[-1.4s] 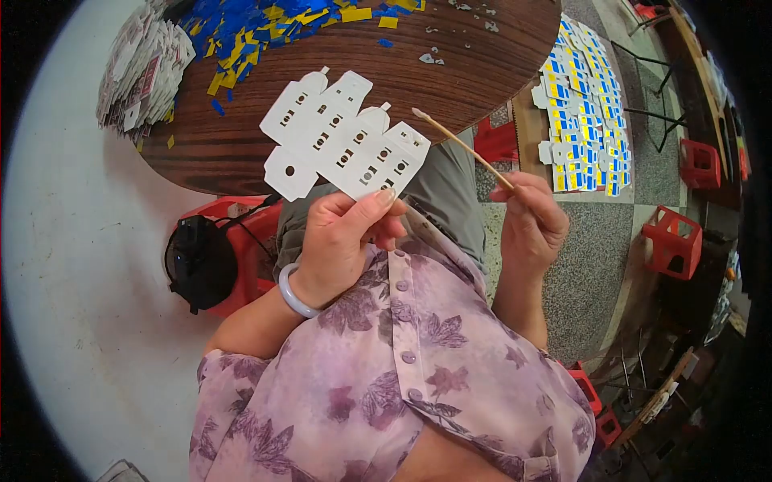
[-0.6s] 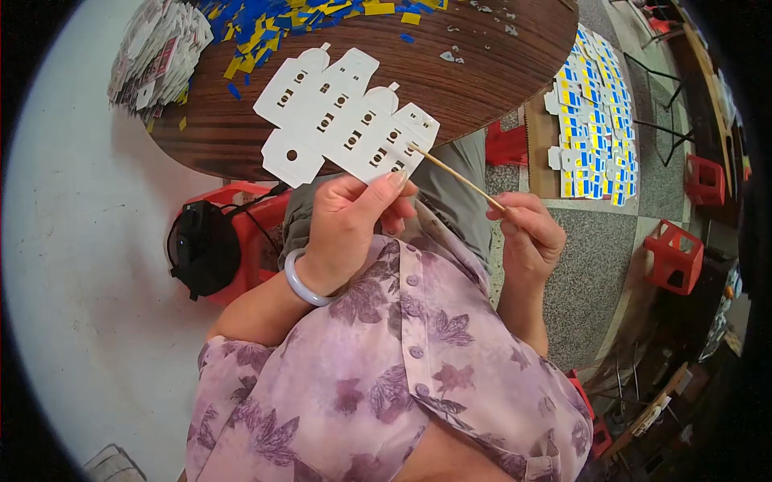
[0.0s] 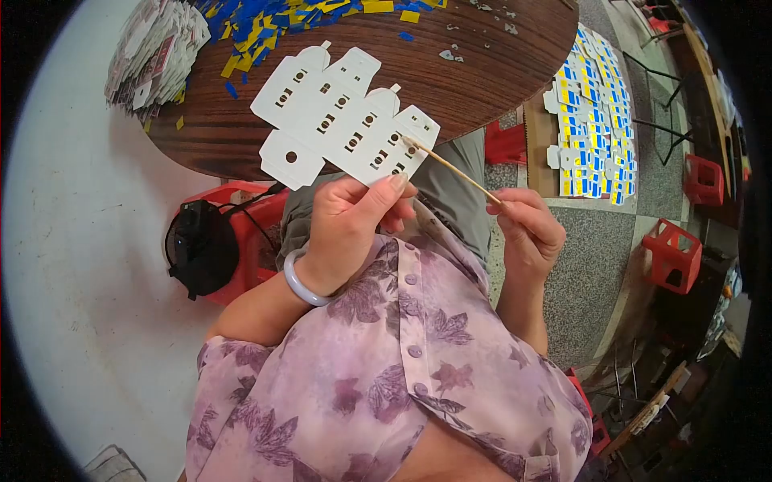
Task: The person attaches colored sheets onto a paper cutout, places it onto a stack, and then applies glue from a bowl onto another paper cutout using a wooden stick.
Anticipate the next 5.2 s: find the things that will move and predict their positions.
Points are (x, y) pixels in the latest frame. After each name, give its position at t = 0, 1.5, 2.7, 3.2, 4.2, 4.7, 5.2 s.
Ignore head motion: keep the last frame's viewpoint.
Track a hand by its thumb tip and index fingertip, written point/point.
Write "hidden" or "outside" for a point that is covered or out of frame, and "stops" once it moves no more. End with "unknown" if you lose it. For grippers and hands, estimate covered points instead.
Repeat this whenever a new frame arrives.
white paper cutout: (343, 119) (342, 114) (345, 114) (348, 112) (361, 113) (366, 116) (368, 118)
wooden glue stick: (461, 175) (466, 182) (481, 172) (482, 173) (487, 169) (489, 170) (499, 163)
left hand: (393, 179)/(410, 192) (391, 175)/(407, 187) (393, 174)/(408, 185) (396, 171)/(414, 184) (408, 180)/(420, 194) stops
right hand: (496, 218)/(501, 207) (513, 212)/(509, 195) (534, 197)/(527, 179) (536, 196)/(530, 181) (535, 182)/(525, 166) (540, 180)/(531, 166) (550, 180)/(540, 164)

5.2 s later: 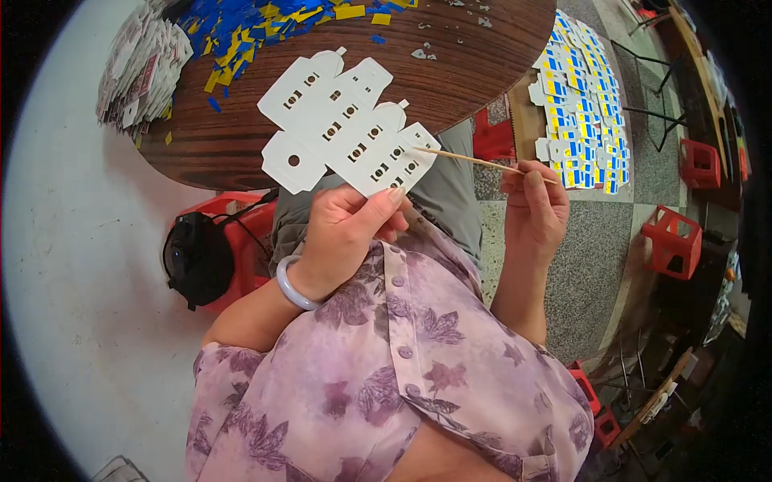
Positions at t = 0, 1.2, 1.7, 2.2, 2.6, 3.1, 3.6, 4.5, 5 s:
white paper cutout: (346, 127) (328, 122) (327, 122) (326, 120) stops
wooden glue stick: (482, 163) (443, 156) (444, 157) (478, 149) (472, 153) (465, 146) (479, 142) (470, 161) (476, 159)
left hand: (393, 190)/(406, 206) (380, 175)/(400, 189) stops
right hand: (536, 177)/(526, 161) (498, 194)/(490, 173) (492, 192)/(486, 170) (525, 190)/(520, 169) (518, 191)/(514, 169) (513, 184)/(508, 163) (526, 181)/(521, 161) (518, 194)/(514, 176) (523, 192)/(519, 175)

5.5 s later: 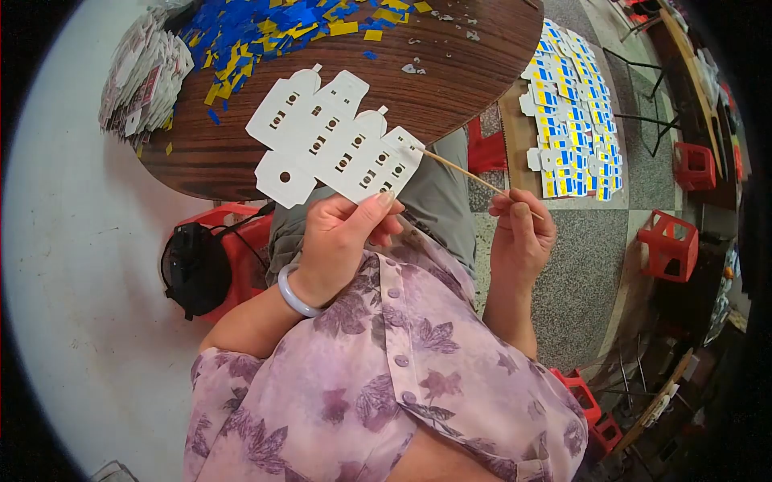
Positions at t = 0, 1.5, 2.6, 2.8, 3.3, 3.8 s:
white paper cutout: (332, 137) (335, 139) (332, 136) (335, 143) (337, 143) (347, 160)
wooden glue stick: (472, 177) (463, 174) (479, 159) (473, 154) (457, 133) (438, 133)
left hand: (381, 196)/(396, 208) (381, 199)/(396, 209) (373, 185)/(393, 202) (360, 168)/(397, 181) (333, 205)/(350, 206) (327, 207)/(346, 210)
right hand: (519, 207)/(516, 190) (509, 200)/(503, 182) (526, 189)/(521, 173) (524, 184)/(519, 167) (512, 161)/(505, 143) (488, 156)/(480, 139)

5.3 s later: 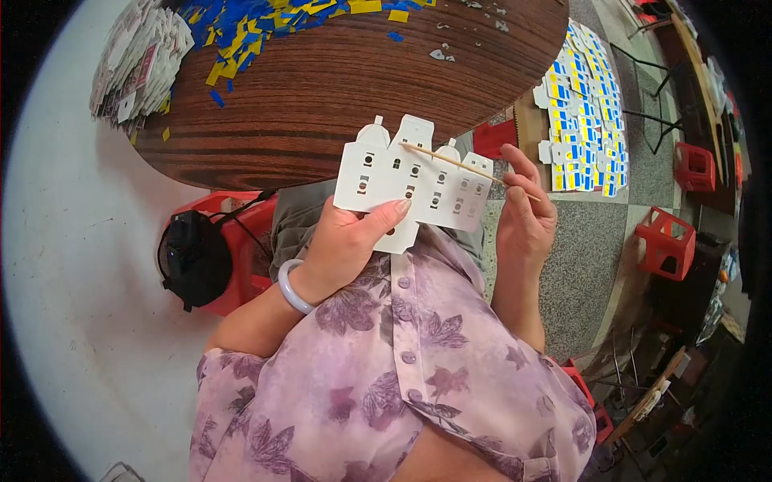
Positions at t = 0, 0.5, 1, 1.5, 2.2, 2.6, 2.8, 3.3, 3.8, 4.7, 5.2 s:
white paper cutout: (410, 184) (411, 184) (411, 184) (411, 182) (412, 183) (413, 182) (412, 183) (414, 181) (416, 180) (445, 209) (451, 216)
wooden glue stick: (466, 167) (467, 170) (472, 169) (470, 167) (478, 168) (468, 171) (470, 170) (470, 171) (470, 163) (516, 140) (514, 140)
left hand: (401, 204)/(412, 195) (400, 205)/(412, 195) (402, 204)/(414, 191) (401, 201)/(412, 191) (402, 203)/(414, 190) (401, 202)/(413, 189) (400, 202)/(411, 187) (401, 206)/(411, 183) (404, 200)/(415, 185) (436, 225)/(446, 201) (442, 231)/(454, 210)
right hand: (508, 194)/(510, 178) (506, 200)/(510, 181) (513, 199)/(516, 182) (511, 203)/(517, 184) (514, 204)/(521, 186) (507, 211)/(516, 194) (505, 210)/(514, 192) (503, 210)/(511, 192) (502, 200)/(510, 184) (556, 118)/(543, 116) (549, 112)/(539, 117)

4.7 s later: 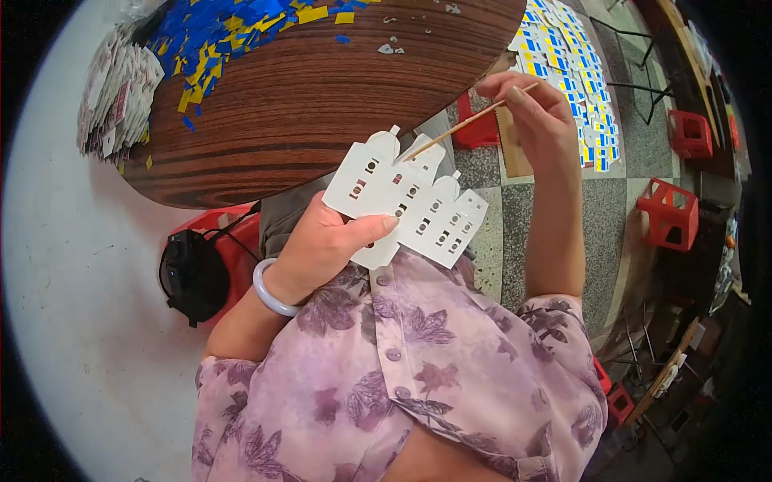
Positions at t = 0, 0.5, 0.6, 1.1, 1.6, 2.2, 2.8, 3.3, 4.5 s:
white paper cutout: (403, 201) (411, 208) (409, 208) (411, 211) (413, 213) (413, 214) (402, 193) (404, 200) (406, 200)
wooden glue stick: (472, 119) (470, 120) (468, 119) (469, 120) (481, 115) (482, 131) (500, 150) (489, 160) (487, 163)
right hand: (511, 90)/(497, 91) (504, 84)/(495, 92) (501, 85)/(491, 91) (503, 88)/(488, 88) (521, 86)/(505, 85) (525, 107)/(510, 104) (546, 159)/(535, 146) (539, 155)/(527, 146) (532, 160)/(521, 151)

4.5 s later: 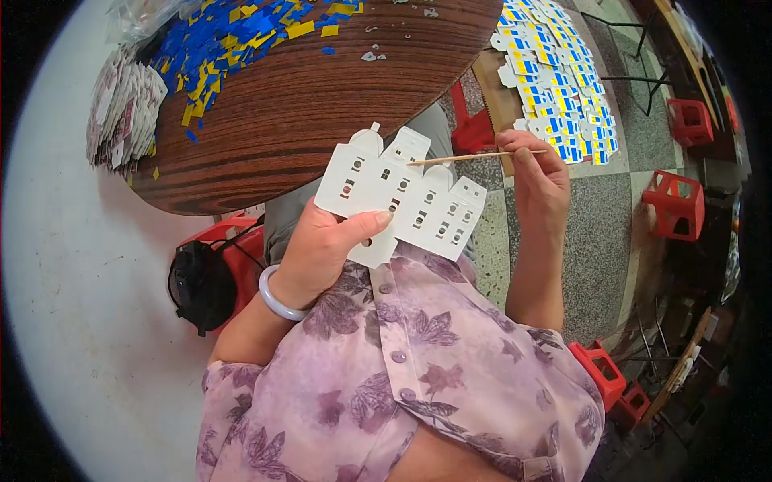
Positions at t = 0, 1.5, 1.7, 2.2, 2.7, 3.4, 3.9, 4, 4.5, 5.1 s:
white paper cutout: (398, 196) (393, 187) (393, 186) (395, 187) (393, 184) (364, 120) (339, 17) (341, 13) (347, 24) (359, 32)
wooden glue stick: (476, 157) (460, 158) (459, 158) (464, 155) (465, 152) outside outside outside outside (449, 5)
left hand: (381, 212)/(386, 190) (374, 202)/(378, 175) (375, 201)/(380, 174) (378, 203)/(382, 173) (374, 202)/(379, 167) (345, 140)/(348, 105) (324, 32)/(323, 12) (326, 28)/(326, 9) (334, 36)/(336, 17) (345, 43)/(349, 28)
right hand: (521, 151)/(510, 143) (503, 178)/(500, 163) (502, 174)/(498, 161) (509, 164)/(502, 152) (511, 162)/(503, 154) outside outside outside outside (499, 11)/outside

